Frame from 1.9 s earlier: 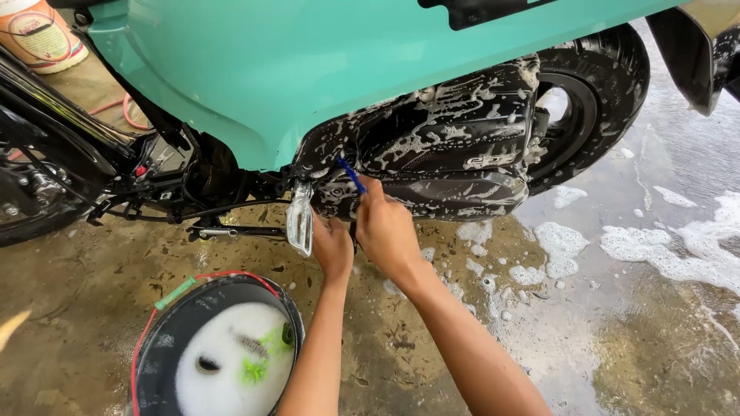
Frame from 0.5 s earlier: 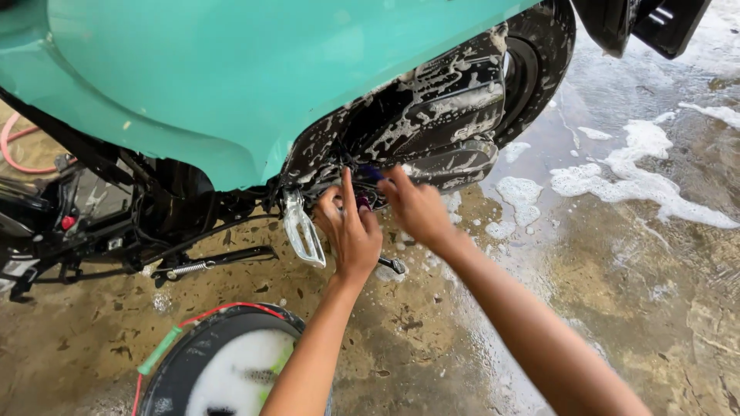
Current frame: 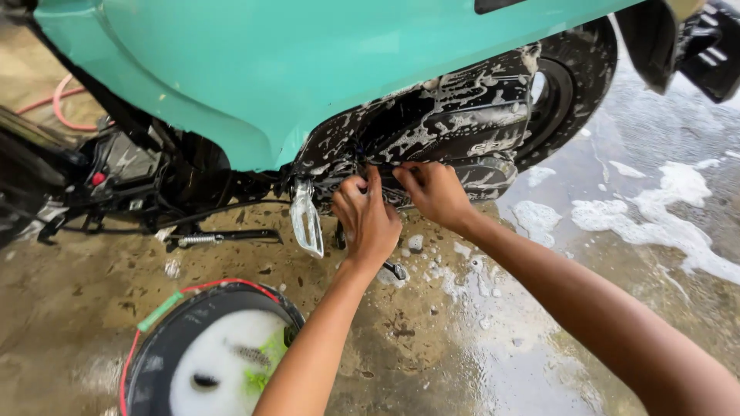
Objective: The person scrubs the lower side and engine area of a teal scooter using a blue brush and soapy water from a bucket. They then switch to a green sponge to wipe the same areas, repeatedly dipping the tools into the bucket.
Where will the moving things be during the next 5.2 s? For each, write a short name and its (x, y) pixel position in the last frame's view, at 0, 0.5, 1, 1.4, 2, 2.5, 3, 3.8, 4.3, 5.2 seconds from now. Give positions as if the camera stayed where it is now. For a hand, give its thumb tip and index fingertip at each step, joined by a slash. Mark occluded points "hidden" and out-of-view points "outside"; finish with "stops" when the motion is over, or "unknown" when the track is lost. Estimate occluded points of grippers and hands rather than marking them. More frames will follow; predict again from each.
blue toothbrush: (387, 165) (444, 173) (476, 179) (510, 179) (525, 179) (524, 167) (506, 197) (467, 203) (378, 258) (234, 325)
left hand: (384, 205)/(374, 163) (416, 210)/(416, 159) (448, 207)/(452, 162) (478, 199)/(489, 155) (479, 201)/(503, 162) (479, 200)/(499, 154) (459, 209)/(491, 177) (424, 245)/(436, 205) (351, 308)/(360, 298) (209, 273)/(224, 274)
right hand: (396, 175)/(401, 174) (449, 186)/(449, 175) (481, 197)/(476, 186) (500, 189)/(496, 178) (525, 198)/(524, 190) (527, 181)/(526, 171) (502, 221)/(507, 203) (456, 221)/(463, 213) (403, 277)/(395, 258) (243, 340)/(252, 331)

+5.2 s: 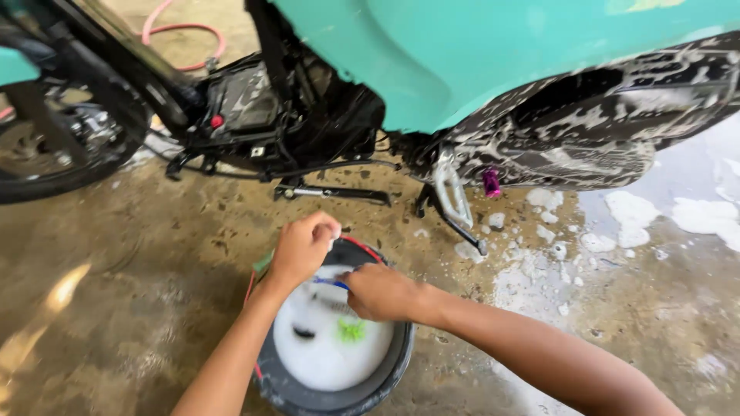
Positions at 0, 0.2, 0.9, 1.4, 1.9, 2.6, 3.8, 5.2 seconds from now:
blue toothbrush: (338, 283) (412, 266) (458, 212) (462, 215) (460, 221) (469, 225) (477, 251) (468, 205)
left hand: (325, 233)/(336, 235) (383, 197)/(392, 196) (421, 177)/(446, 191) (423, 175)/(448, 186) (421, 173)/(444, 186) (436, 175)/(462, 173) (428, 176)/(452, 177) (430, 171)/(458, 174)
right hand: (349, 298)/(350, 291) (449, 296)/(434, 272) (472, 258)/(462, 225) (486, 256)/(471, 243) (483, 274)/(471, 249) (495, 267)/(482, 247) (511, 320)/(498, 275) (474, 232)/(467, 214)

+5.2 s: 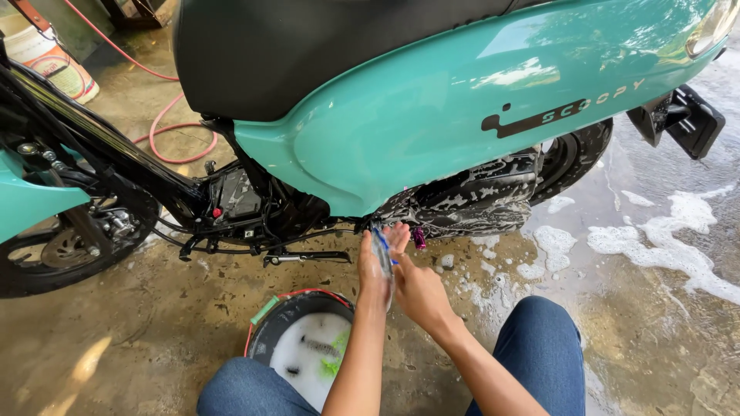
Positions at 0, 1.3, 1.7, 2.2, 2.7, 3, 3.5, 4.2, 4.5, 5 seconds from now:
blue toothbrush: (387, 253) (385, 267) (380, 261) (379, 266) (386, 271) (386, 259) (397, 265) (399, 242) stops
right hand: (392, 272)/(389, 259) (410, 301)/(401, 273) (385, 296)/(393, 271) (387, 299)/(385, 272) (399, 299)/(399, 286) (401, 289)/(391, 267) (419, 274)/(409, 271) (411, 253)/(416, 259) (408, 261)/(412, 264) (403, 257)/(409, 262)

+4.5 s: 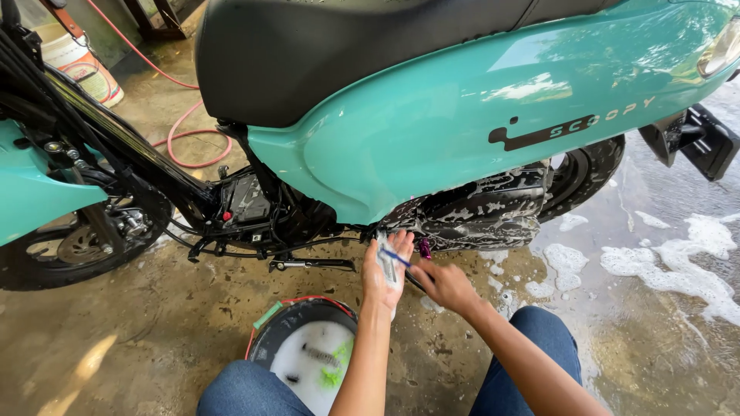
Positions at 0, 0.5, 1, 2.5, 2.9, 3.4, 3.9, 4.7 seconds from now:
blue toothbrush: (404, 261) (401, 257) (405, 269) (405, 263) (404, 269) (407, 232) (403, 226) (390, 221)
left hand: (371, 241)/(390, 235) (371, 240)/(390, 235) (372, 240)/(391, 235) (370, 241)/(391, 234) (366, 239)/(392, 232) (372, 241)/(387, 237) (373, 241)/(384, 239) (378, 238)/(352, 232)
right hand: (413, 273)/(417, 276) (408, 269)/(414, 275) (411, 281)/(417, 290) (414, 270)/(412, 274) (413, 270)/(417, 277) (418, 232)/(422, 231) (415, 226)/(419, 225) (405, 221)/(413, 217)

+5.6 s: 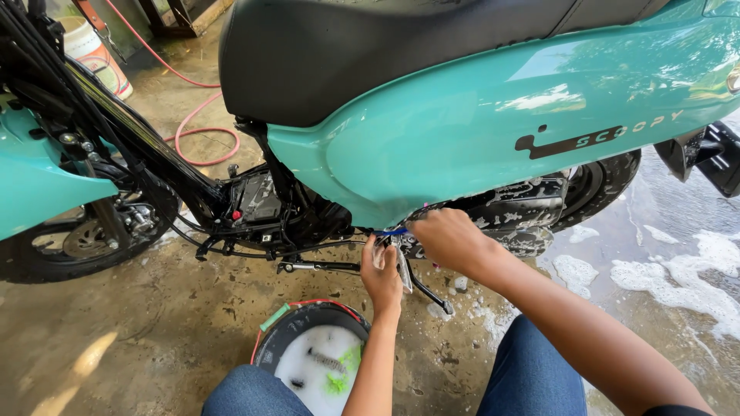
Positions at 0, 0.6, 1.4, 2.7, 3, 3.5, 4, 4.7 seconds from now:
blue toothbrush: (402, 230) (411, 235) (383, 233) (436, 247) (438, 231) (438, 225) stops
left hand: (394, 247)/(373, 233) (396, 247)/(368, 226) (395, 245)/(353, 227) (417, 274)/(428, 270) (425, 254)/(427, 252) (429, 262)/(428, 264) (413, 278)/(416, 241) (409, 270)/(415, 240)
right hand: (431, 239)/(429, 238) (434, 241)/(431, 239) (406, 242)/(397, 238) (444, 276)/(429, 282) (442, 257)/(431, 265) (463, 222)/(460, 224) (463, 216)/(467, 215) (461, 214)/(463, 216)

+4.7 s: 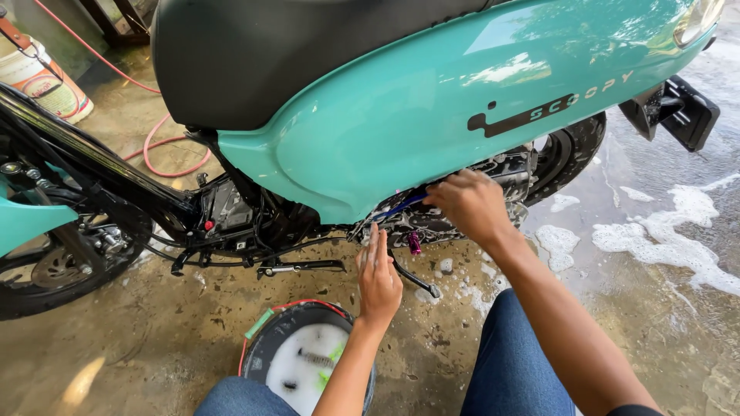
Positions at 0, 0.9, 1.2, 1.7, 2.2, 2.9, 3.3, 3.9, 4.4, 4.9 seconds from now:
blue toothbrush: (405, 205) (315, 329) (321, 332) (386, 248) (406, 206) (407, 200) (405, 205) (411, 206) (412, 201) (412, 200)
left hand: (382, 257)/(384, 226) (281, 326)/(288, 318) (314, 356)/(312, 339) (349, 257)/(354, 248) (378, 251)/(378, 219) (378, 253)/(374, 218) (383, 256)/(371, 223) (384, 265)/(373, 227) stops
right hand: (427, 193)/(430, 195) (340, 338)/(340, 330) (341, 336)/(335, 334) (410, 258)/(408, 250) (423, 198)/(426, 194) (421, 193)/(427, 187) (419, 198)/(429, 193) (424, 203)/(431, 198) (427, 192)/(436, 187) (428, 191)/(436, 187)

